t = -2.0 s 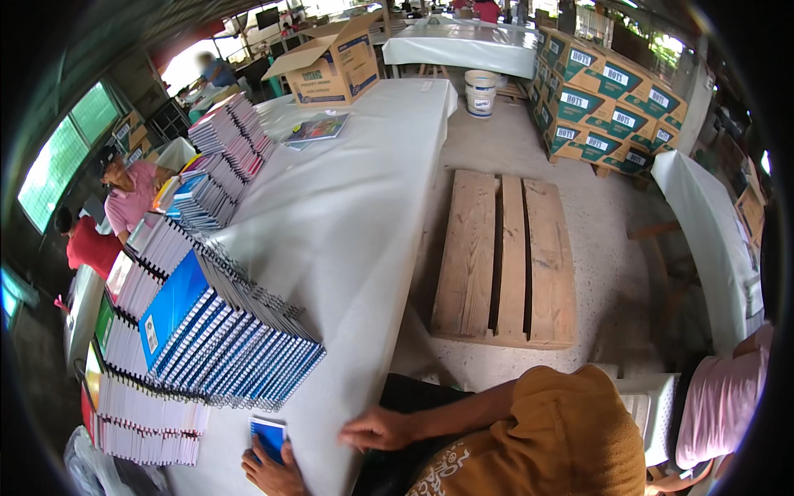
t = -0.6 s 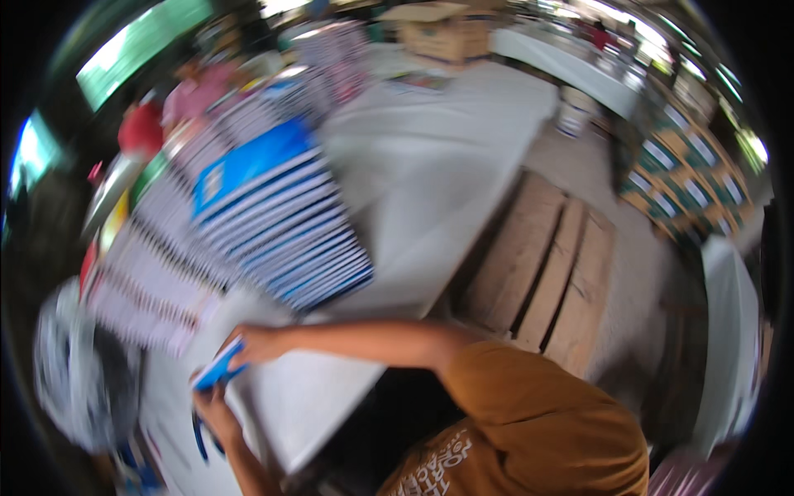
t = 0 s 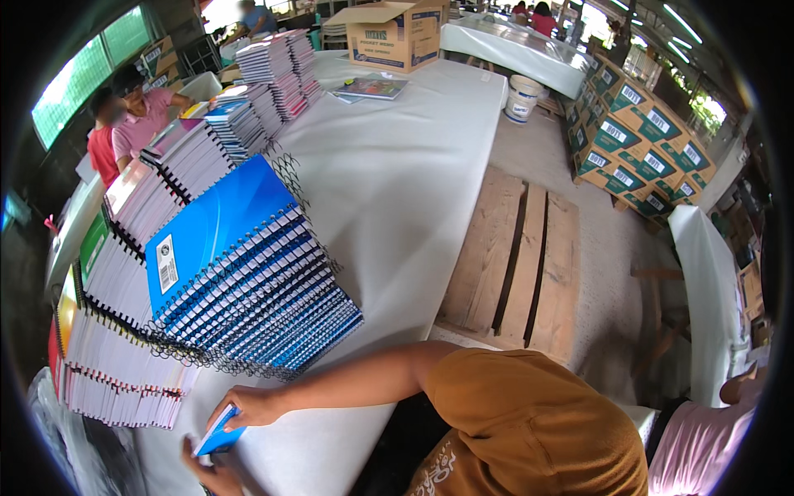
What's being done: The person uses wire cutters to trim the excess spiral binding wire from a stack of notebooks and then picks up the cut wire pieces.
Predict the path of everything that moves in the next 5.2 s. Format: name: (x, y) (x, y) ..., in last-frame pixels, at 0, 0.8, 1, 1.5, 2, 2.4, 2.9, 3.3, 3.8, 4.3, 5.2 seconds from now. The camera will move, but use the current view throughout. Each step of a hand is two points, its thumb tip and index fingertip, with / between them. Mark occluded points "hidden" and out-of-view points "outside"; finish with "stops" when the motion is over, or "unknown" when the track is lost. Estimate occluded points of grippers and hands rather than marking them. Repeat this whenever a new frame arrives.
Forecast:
blue spiral notebook: (220, 432) (242, 442) (243, 443) (242, 443) (251, 451) (254, 475) outside outside outside outside (297, 436)
left hand: (196, 457)/(170, 456) (206, 492)/(220, 492) (219, 490)/(230, 491) (215, 491)/(226, 495) (224, 491)/(210, 489) outside outside outside (353, 491)/outside (315, 468)/(241, 477) (309, 462)/(296, 458)
right hand: (232, 434)/(212, 428) (242, 443)/(226, 442) (241, 445)/(226, 445) (241, 446)/(225, 442) (252, 457)/(234, 456) (258, 471)/(240, 476) (275, 495)/outside outside (284, 495)/outside (293, 487)/(276, 495) (308, 445)/(296, 444)

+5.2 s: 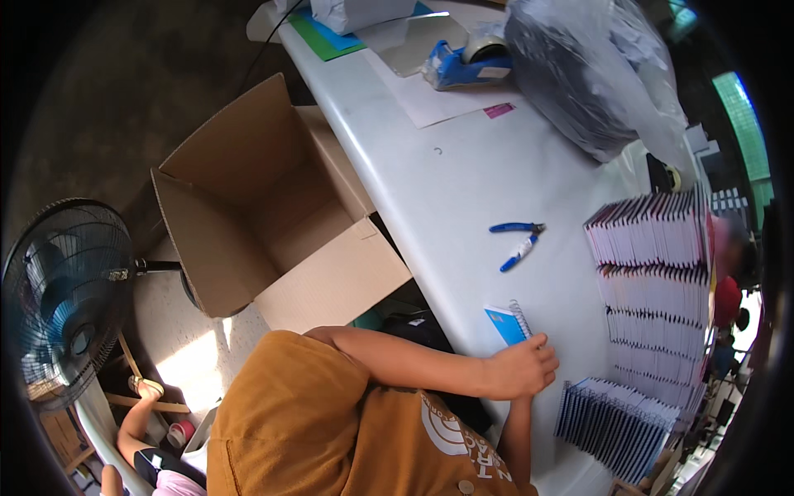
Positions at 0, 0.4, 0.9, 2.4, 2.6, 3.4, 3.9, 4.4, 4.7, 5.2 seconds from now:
blue spiral notebook: (511, 330) (489, 321) (512, 348) (669, 430) stops
blue-handled wire cutters: (521, 241) (521, 241) (521, 241) (521, 241) (521, 241) (521, 241) (521, 241) (521, 241) (530, 226) (575, 389)
translucent plastic bag with dark contents: (593, 68) (593, 68) (593, 68) (593, 68) (593, 68) (554, 24) (578, 32) (568, 35) stops
left hand: (530, 377)/(538, 369) (527, 360)/(536, 353) (546, 357)/(569, 343) (585, 195)/(595, 178) (585, 176)/(603, 163) (548, 109)/(565, 99) (544, 52)/(544, 33) (569, 121)/(582, 96) (506, 242)/(518, 204) (565, 369)/(564, 369)
right hand: (508, 343)/(513, 333) (502, 338)/(507, 330) (528, 355)/(543, 349) outside (536, 450)/(519, 407) (506, 354)/(527, 341) (519, 371)/(529, 348) unknown

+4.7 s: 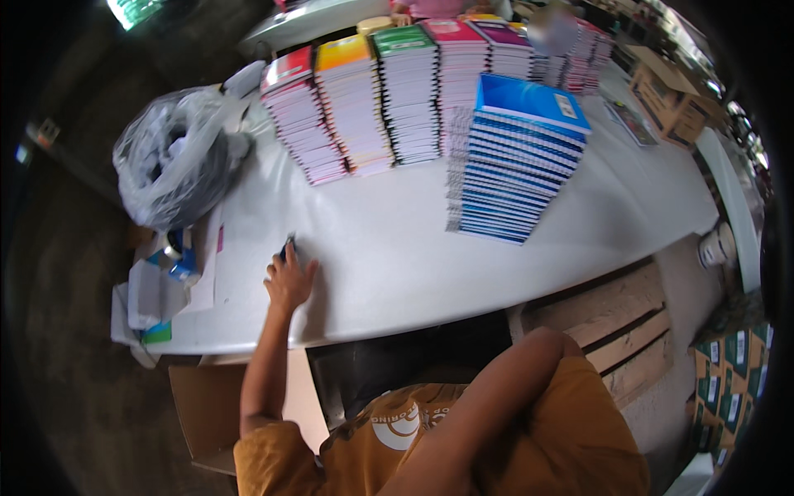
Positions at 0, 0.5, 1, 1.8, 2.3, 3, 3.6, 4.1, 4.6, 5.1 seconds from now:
blue spiral notebook: (531, 102) (531, 102) (531, 102) (452, 115) (423, 119) (391, 130) (391, 130) (391, 130) hidden hidden
stack of blue spiral notebooks: (511, 164) (511, 164) (527, 171) (459, 182) (429, 183) (404, 176) stops
blue-handled wire cutters: (288, 250) (406, 256) (315, 241) (315, 241) (315, 241) (315, 241) (324, 260) (379, 283) (393, 278) (392, 283)
left hand: (311, 264)/(285, 245) (410, 248)/(419, 245) (400, 182)/(396, 183) (389, 186)/(418, 198) (346, 181)/(370, 182) (314, 208)/(289, 193) (335, 272)/(351, 261) (384, 275)/(401, 272) (387, 263)/(418, 268) (387, 264)/(419, 270)
right hand: outside (411, 221)/(388, 193) (569, 191)/(546, 194) (491, 191)/(464, 194) (485, 198)/(476, 192) (485, 185)/(523, 115) (355, 247)/(355, 236) (387, 239)/(384, 236) (392, 238)/(388, 234) (382, 242)/(381, 242)

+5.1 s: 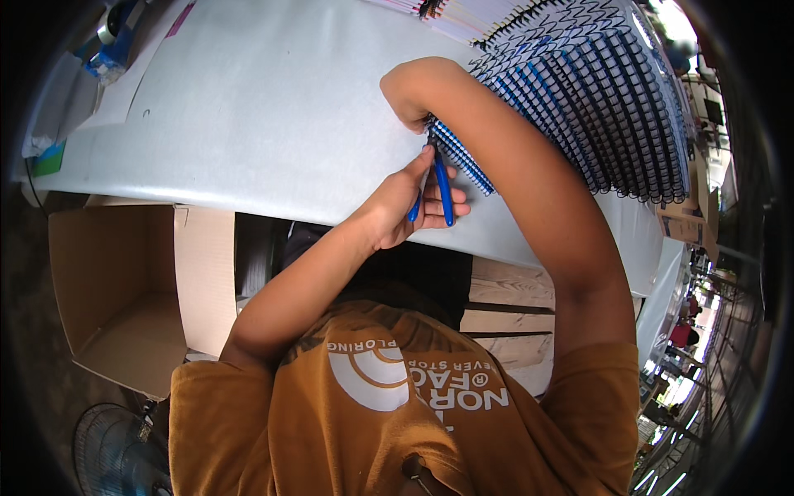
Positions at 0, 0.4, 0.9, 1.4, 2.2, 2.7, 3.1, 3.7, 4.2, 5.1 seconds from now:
blue-handled wire cutters: (432, 181) (432, 181) (428, 176) (422, 182) (429, 183) (440, 170) (444, 168) (445, 167) (449, 158) (460, 160)
bunch of cut black wire pieces: hidden hidden hidden hidden hidden hidden hidden (437, 91) (436, 86) (455, 69)
left hand: (426, 149)/(456, 178) (425, 146)/(456, 177) (423, 139)/(453, 171) (420, 147)/(448, 183) (425, 147)/(455, 182) (430, 131)/(464, 167) (437, 131)/(470, 169) (438, 125)/(469, 167) (439, 115)/(475, 159) (428, 120)/(484, 163)
right hand: (427, 117)/(421, 115) (432, 117)/(418, 119) (429, 115)/(419, 113) (429, 113)/(421, 110) (445, 108)/(433, 106) (445, 99)/(429, 100) (455, 96)/(436, 95) (456, 92)/(432, 95) (453, 87)/(430, 85) (443, 74)/(449, 76)

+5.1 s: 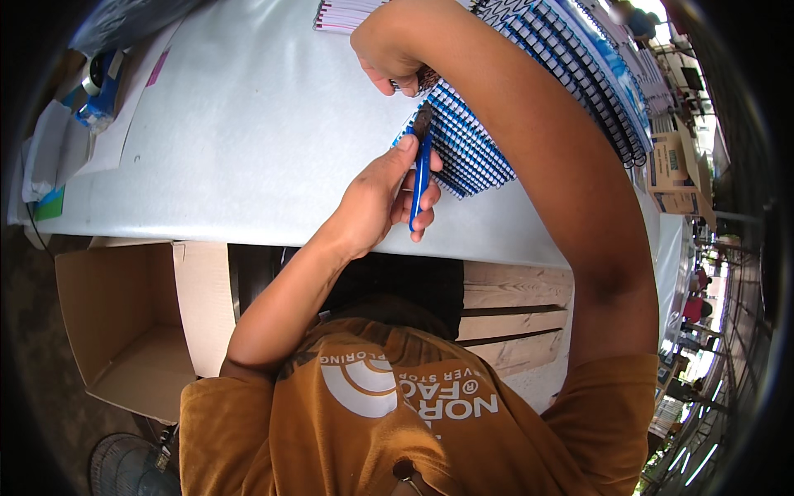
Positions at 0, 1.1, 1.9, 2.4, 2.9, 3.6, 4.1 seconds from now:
blue-handled wire cutters: (416, 167) (437, 158) (449, 156) (456, 154) (462, 152) (453, 142) (448, 128)
bunch of cut black wire pieces: (409, 83) (437, 63) (455, 44) (456, 44) (466, 30) (462, 40) (458, 46)
left hand: (382, 136)/(440, 167) (420, 112)/(468, 143) (432, 110)/(482, 147) (438, 110)/(491, 147) (443, 105)/(494, 143) (436, 98)/(489, 135) (425, 97)/(474, 146)
right hand: (397, 90)/(406, 90) (437, 83)/(429, 89) (455, 80)/(471, 67) (448, 75)/(462, 64) (469, 52)/(479, 43) (461, 50)/(459, 37) (456, 44)/(456, 29)

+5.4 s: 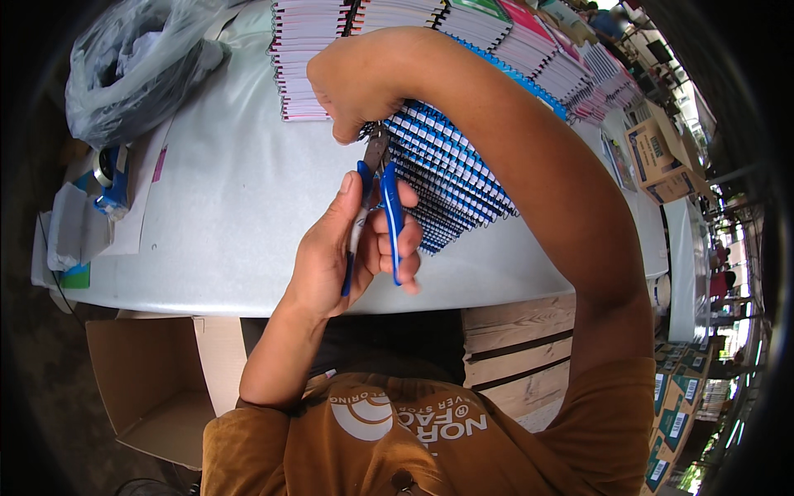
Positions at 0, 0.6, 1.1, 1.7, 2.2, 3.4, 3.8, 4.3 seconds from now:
blue-handled wire cutters: (373, 208) (374, 200) (389, 196) (390, 183) (384, 185) (385, 184) (385, 184) (365, 197)
bunch of cut black wire pieces: (368, 129) (354, 128) (346, 115) (339, 110) (328, 103) (319, 95) (317, 84) (318, 75)
left hand: (336, 173)/(411, 194) (338, 171)/(414, 192) (344, 159)/(435, 179) (341, 143)/(441, 158) (333, 141)/(439, 161) (345, 141)/(441, 161) (345, 138)/(433, 166) (326, 161)/(409, 184)
right hand: (356, 131)/(357, 113) (342, 124)/(360, 108) (326, 113)/(352, 98) (311, 105)/(347, 91) (299, 101)/(335, 85) (293, 94)/(322, 80) (288, 81)/(320, 70) (292, 68)/(310, 57)

